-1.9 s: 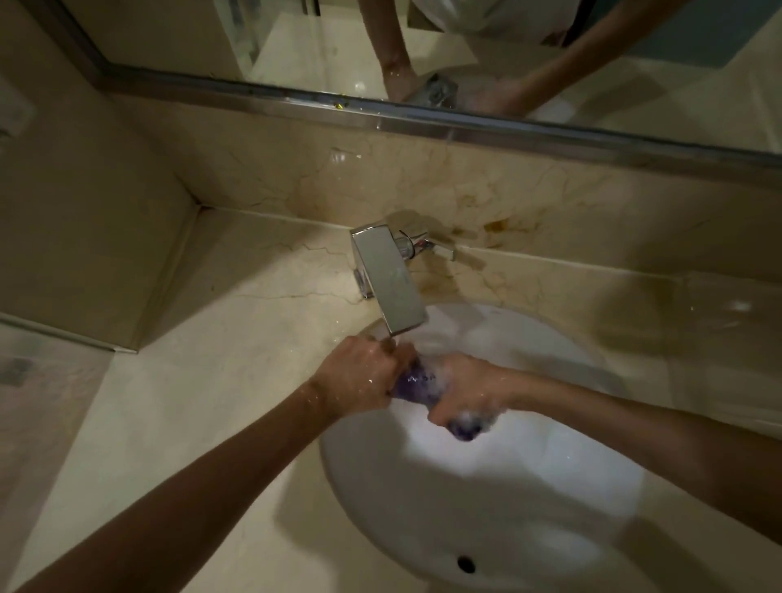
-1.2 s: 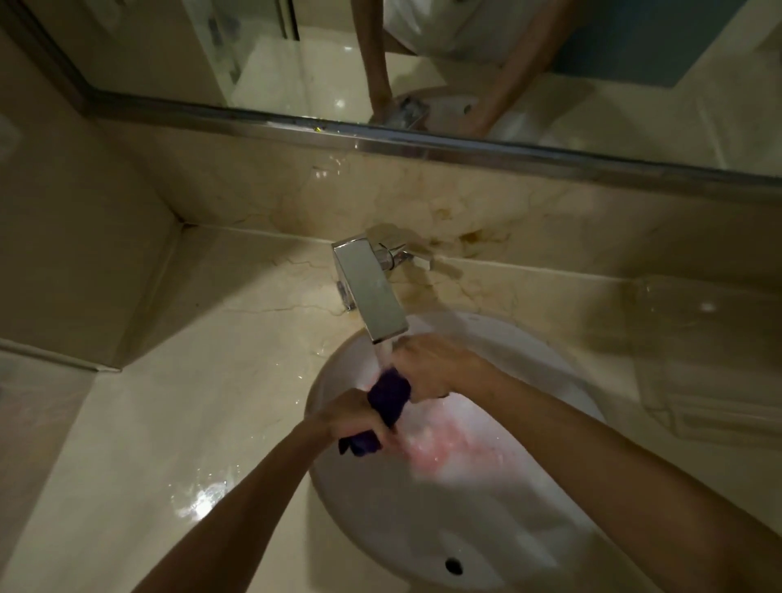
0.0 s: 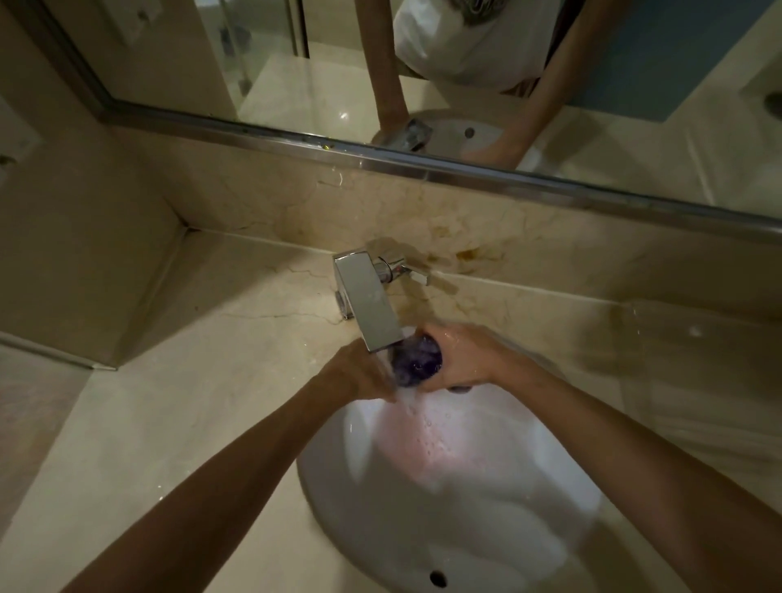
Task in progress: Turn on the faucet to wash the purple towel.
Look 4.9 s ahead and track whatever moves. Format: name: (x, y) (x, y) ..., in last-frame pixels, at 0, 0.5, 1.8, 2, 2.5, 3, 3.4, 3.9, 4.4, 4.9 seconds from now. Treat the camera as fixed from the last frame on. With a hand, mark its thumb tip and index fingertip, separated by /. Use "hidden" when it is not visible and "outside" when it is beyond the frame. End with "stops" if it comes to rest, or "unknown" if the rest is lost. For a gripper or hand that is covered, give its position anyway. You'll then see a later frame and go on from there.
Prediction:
purple towel: (415, 359) (379, 367) (425, 404) (423, 416) (409, 420) (385, 430) (402, 404) (404, 422) (359, 387) (346, 376)
left hand: (410, 400)/(399, 346) (364, 392)/(358, 353) (396, 375)/(404, 364) (392, 392)/(401, 382) (379, 376)/(399, 371) (374, 375)/(399, 372) (381, 414)/(384, 379) (415, 470)/(410, 456) (362, 428)/(356, 396) (338, 412)/(326, 375)
right hand: (416, 390)/(417, 343) (384, 398)/(383, 343) (382, 407)/(341, 437) (401, 400)/(350, 441) (406, 403)/(370, 443) (371, 478)/(362, 461) (406, 412)/(415, 400) (407, 398)/(384, 383) (380, 380)/(388, 374) (383, 377)/(361, 350)

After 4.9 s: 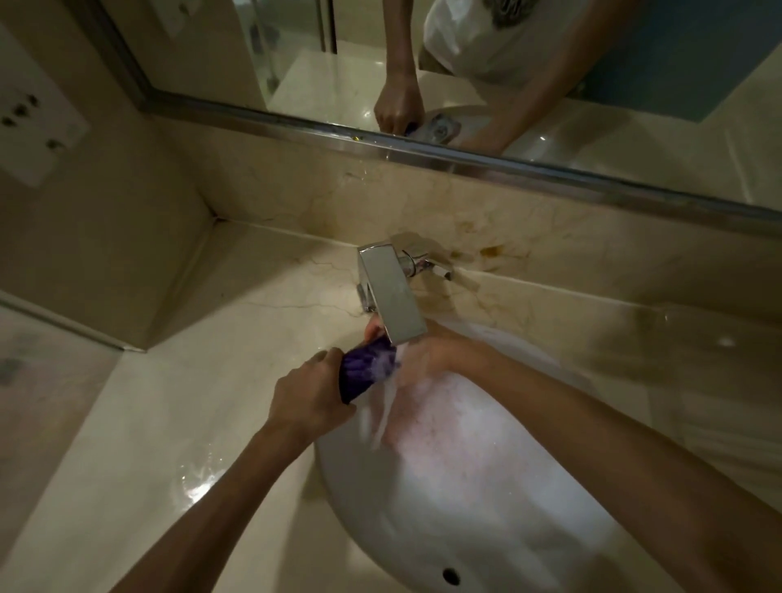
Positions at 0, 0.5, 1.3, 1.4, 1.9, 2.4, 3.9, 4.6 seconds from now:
purple towel: (365, 368) (433, 361) (382, 358) (389, 360) (441, 366) (430, 429) (443, 491) (422, 461)
left hand: (356, 403)/(345, 366) (400, 370)/(398, 345) (364, 367)/(367, 327) (373, 372)/(377, 328) (393, 368)/(400, 341) (399, 391)/(403, 376) (426, 414)/(426, 407) (401, 441)/(417, 419)
right hand: (402, 371)/(381, 343) (456, 395)/(440, 340) (393, 350)/(391, 361) (419, 367)/(401, 363) (450, 408)/(446, 354) (444, 395)/(366, 429) (453, 448)/(378, 487) (425, 485)/(439, 485)

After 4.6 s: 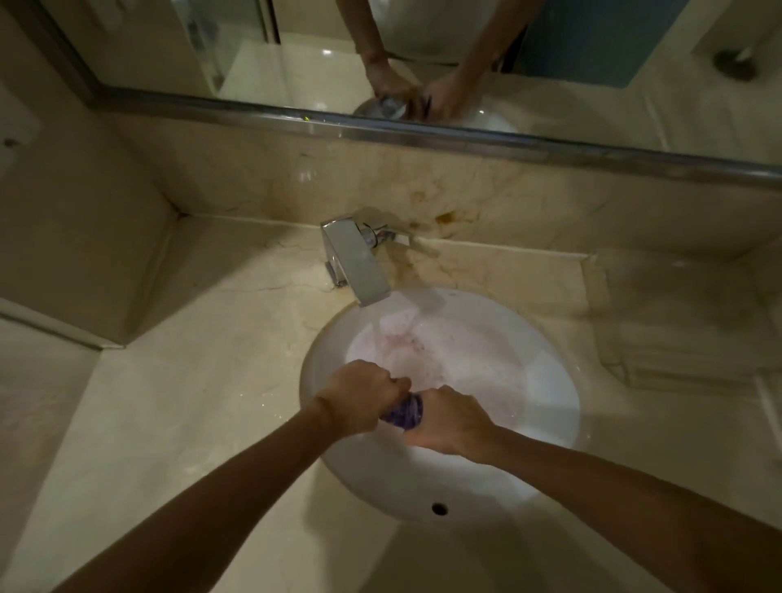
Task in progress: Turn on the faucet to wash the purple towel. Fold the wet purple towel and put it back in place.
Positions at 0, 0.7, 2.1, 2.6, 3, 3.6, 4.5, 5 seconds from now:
purple towel: (402, 411) (398, 417) (399, 392) (429, 384) (478, 373) (475, 352) (515, 352) (604, 408)
left hand: (381, 396)/(394, 376) (372, 427)/(384, 405) (397, 436)/(391, 386) (449, 429)/(432, 349) (464, 378)/(439, 343) (429, 267)/(419, 274) (506, 338)/(513, 338) (539, 377)/(554, 359)
right hand: (407, 430)/(419, 428) (398, 447)/(408, 423) (412, 398)/(421, 365) (449, 359)/(456, 339) (512, 372)/(499, 323) (523, 359)/(510, 353) (551, 344)/(568, 284) (640, 409)/(683, 409)

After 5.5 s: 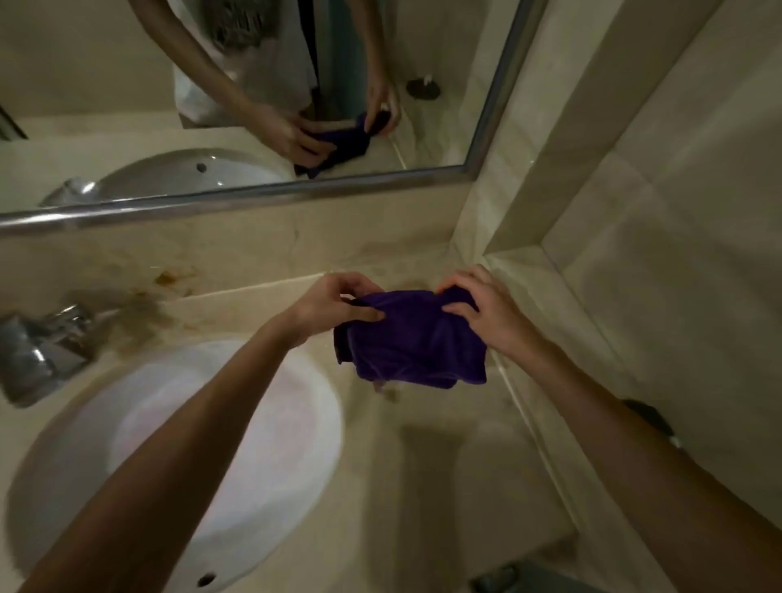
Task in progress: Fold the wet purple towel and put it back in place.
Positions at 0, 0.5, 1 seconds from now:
purple towel: (412, 336) (416, 298) (415, 293)
left hand: (382, 317)/(381, 303) (398, 281)/(391, 258) (398, 320)/(394, 293)
right hand: (447, 307)/(438, 294) (431, 287)/(435, 275) (426, 308)/(428, 284)

